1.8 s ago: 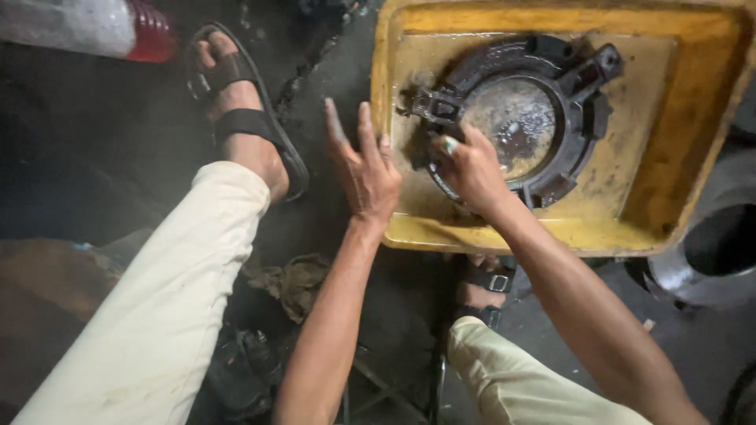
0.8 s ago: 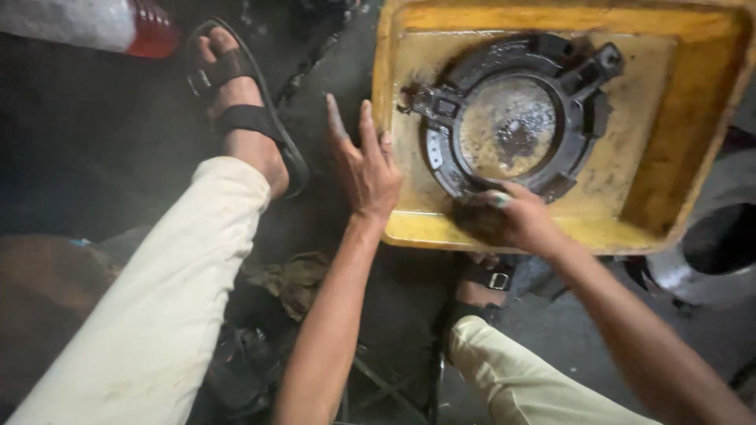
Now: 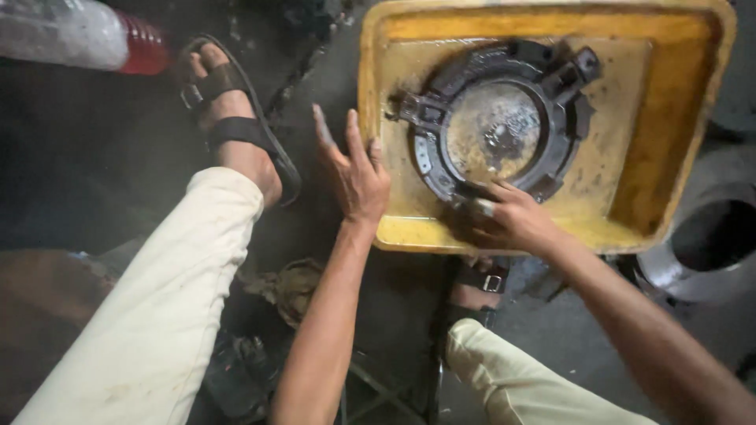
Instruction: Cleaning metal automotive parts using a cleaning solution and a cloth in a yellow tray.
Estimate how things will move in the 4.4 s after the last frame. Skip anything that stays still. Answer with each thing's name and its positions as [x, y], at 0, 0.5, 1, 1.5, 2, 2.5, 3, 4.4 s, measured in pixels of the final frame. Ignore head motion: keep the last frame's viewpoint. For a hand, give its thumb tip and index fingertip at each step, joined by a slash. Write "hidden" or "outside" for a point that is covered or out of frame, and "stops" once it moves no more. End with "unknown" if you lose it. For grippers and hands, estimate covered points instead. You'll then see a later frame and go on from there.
small black cleaning rag: [468, 208] [511, 69] [460, 104] [464, 101] [508, 107] [567, 75] [581, 81] [449, 101]
left hand: [377, 137]/[350, 108] [378, 140]/[349, 110] [375, 141]/[351, 107] [374, 139]/[353, 104] [379, 138]/[351, 107] [376, 138]/[350, 107] [376, 139]/[352, 107] [391, 140]/[367, 104]
right hand: [478, 228]/[482, 208] [493, 75]/[495, 69] [461, 117]/[454, 90] [463, 122]/[455, 87] [534, 106]/[534, 91] [574, 93]/[572, 58] [602, 96]/[588, 74] [464, 116]/[460, 95]

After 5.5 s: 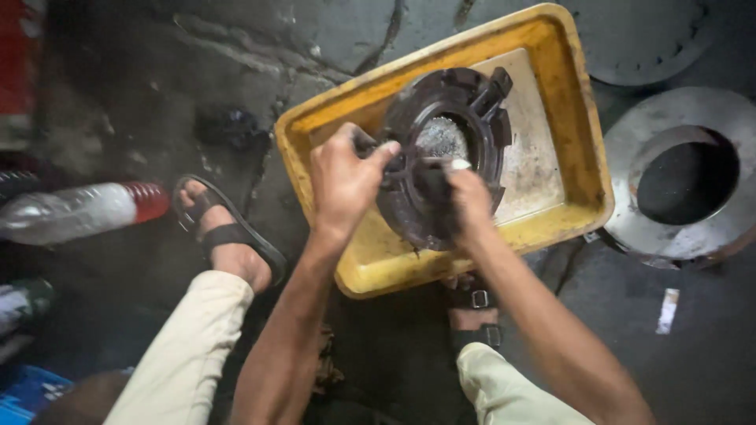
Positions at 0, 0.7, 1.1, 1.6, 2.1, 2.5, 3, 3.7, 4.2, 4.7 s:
dark metal clutch pressure plate ring: [444, 153] [426, 143] [405, 146] [411, 140] [412, 147] [414, 144] [411, 147] [402, 142] [407, 145] [402, 123]
small black cleaning rag: [432, 189] [372, 214] [408, 129] [378, 200] [392, 132] [374, 194] [400, 118] [467, 180] [470, 176] [463, 149]
left hand: [395, 145]/[368, 146] [418, 110]/[387, 48] [405, 108]/[380, 43] [382, 103]/[368, 37] [375, 103]/[348, 28] [382, 108]/[359, 33] [388, 106]/[366, 38] [360, 103]/[353, 54] [391, 118]/[383, 64] [421, 132]/[404, 78]
right hand: [449, 171]/[439, 170] [379, 220]/[367, 201] [413, 147]/[400, 134] [379, 191]/[373, 181] [403, 128]/[403, 121] [381, 196]/[375, 172] [408, 145]/[391, 139] [492, 154]/[471, 162] [472, 142]/[461, 155] [480, 115]/[476, 143]

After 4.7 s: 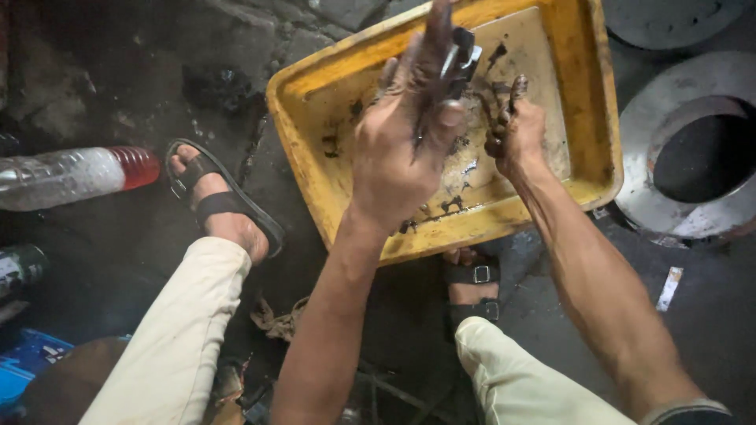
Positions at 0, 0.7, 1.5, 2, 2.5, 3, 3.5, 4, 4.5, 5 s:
dark metal clutch pressure plate ring: [437, 94] [445, 93] [492, 114] [514, 110] [473, 129] [474, 120] [447, 106] [456, 123] [478, 118] [462, 104]
small black cleaning rag: [501, 123] [522, 109] [474, 101] [473, 90] [461, 88] [429, 86] [398, 140] [440, 100] [446, 157] outside
left hand: [458, 107]/[443, 42] [473, 81]/[453, 8] [480, 66]/outside [516, 72]/outside [460, 61]/outside [422, 52]/outside [390, 55]/outside [422, 67]/[408, 8] [466, 44]/outside [506, 83]/outside
right hand: [525, 85]/[516, 117] [512, 112]/[517, 93] [479, 106]/[482, 84] [480, 90]/[486, 68] [467, 79]/[460, 85] [427, 86]/[437, 55] [396, 146]/[403, 114] [444, 138]/[433, 115] [450, 166]/[431, 151] outside

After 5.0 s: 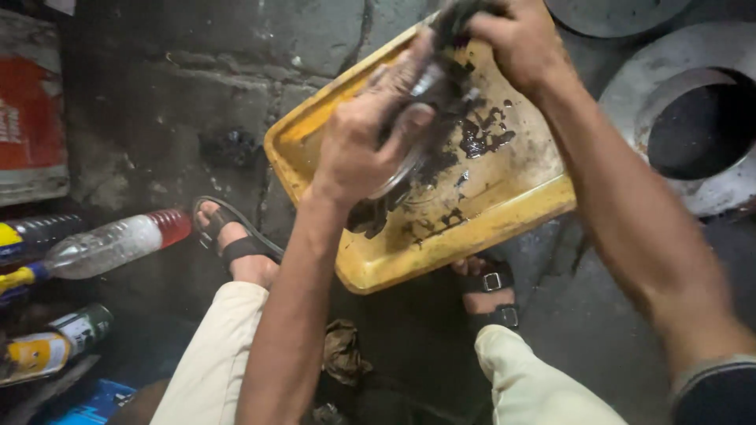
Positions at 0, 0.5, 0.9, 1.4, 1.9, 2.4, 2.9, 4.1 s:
dark metal clutch pressure plate ring: [416, 130] [417, 184] [378, 167] [364, 173] [359, 176] [353, 182] [345, 184] [341, 186]
small black cleaning rag: [463, 21] [488, 197] [397, 215] [377, 241] [354, 247] [373, 256] [384, 241] [483, 162]
left hand: [432, 110]/[421, 41] [366, 134]/[377, 57] [334, 126]/[293, 82] [291, 126]/[294, 95] [257, 150]/[260, 118] [258, 166]/[264, 177] [252, 173]/[258, 151] [262, 160]/[265, 139]
right hand: [491, 16]/[485, 3] [478, 215]/[462, 177] [395, 224]/[392, 197] [379, 252]/[367, 230] [365, 267]/[341, 248] [395, 267]/[369, 254] [389, 245]/[375, 226] [506, 172]/[502, 163]

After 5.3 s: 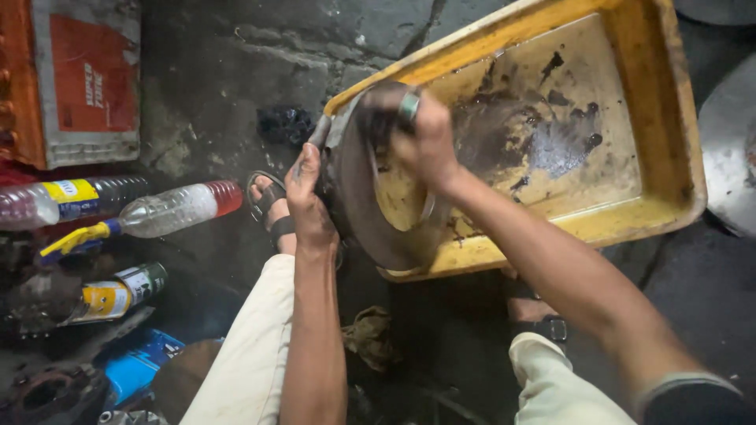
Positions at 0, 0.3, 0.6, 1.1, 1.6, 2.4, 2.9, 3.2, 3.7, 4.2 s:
dark metal clutch pressure plate ring: [390, 183] [389, 167] [388, 183] [386, 172] [400, 182] [410, 191] [425, 171] [442, 180] [411, 174] [432, 164]
small black cleaning rag: [380, 120] [382, 227] [380, 111] [366, 178] [399, 116] [417, 162] [431, 187] [499, 105] [556, 101] [579, 113]
left hand: [305, 144]/[331, 118] [305, 142]/[325, 118] [304, 143]/[330, 118] [296, 145]/[338, 122] [353, 154]/[373, 142] [383, 191]/[376, 134] [381, 188]/[390, 138] [390, 191]/[405, 150] [384, 238]/[381, 206] [392, 159]/[425, 178]
right hand: [398, 121]/[372, 102] [391, 227]/[365, 213] [395, 129]/[376, 100] [382, 189]/[354, 162] [411, 146]/[382, 132] [435, 180]/[406, 170] [434, 217]/[405, 198] [510, 106]/[489, 87] [573, 103]/[560, 76] [594, 118]/[586, 88]

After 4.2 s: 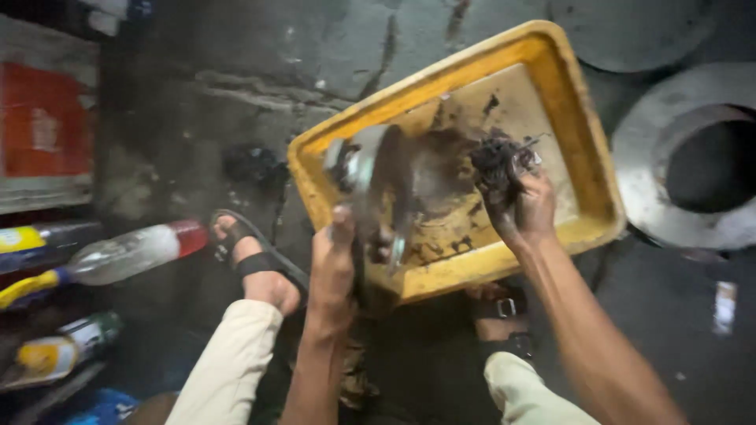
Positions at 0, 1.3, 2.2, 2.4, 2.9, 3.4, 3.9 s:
dark metal clutch pressure plate ring: [378, 213] [385, 190] [405, 212] [414, 211] [426, 211] [424, 207] [417, 235]
small black cleaning rag: [499, 163] [392, 229] [443, 174] [450, 156] [459, 146] [452, 154] [471, 164]
left hand: [341, 210]/[373, 225] [354, 119]/[401, 179] [369, 169]/[423, 201] [367, 183]/[417, 201] [390, 197]/[402, 223] [391, 215]/[403, 236] [368, 283]/[391, 255]
right hand: [510, 167]/[501, 143] [387, 264]/[367, 248] [466, 187]/[438, 166] [478, 171]/[445, 146] [464, 155]/[445, 138] [465, 178]/[440, 154] [492, 176]/[466, 157]

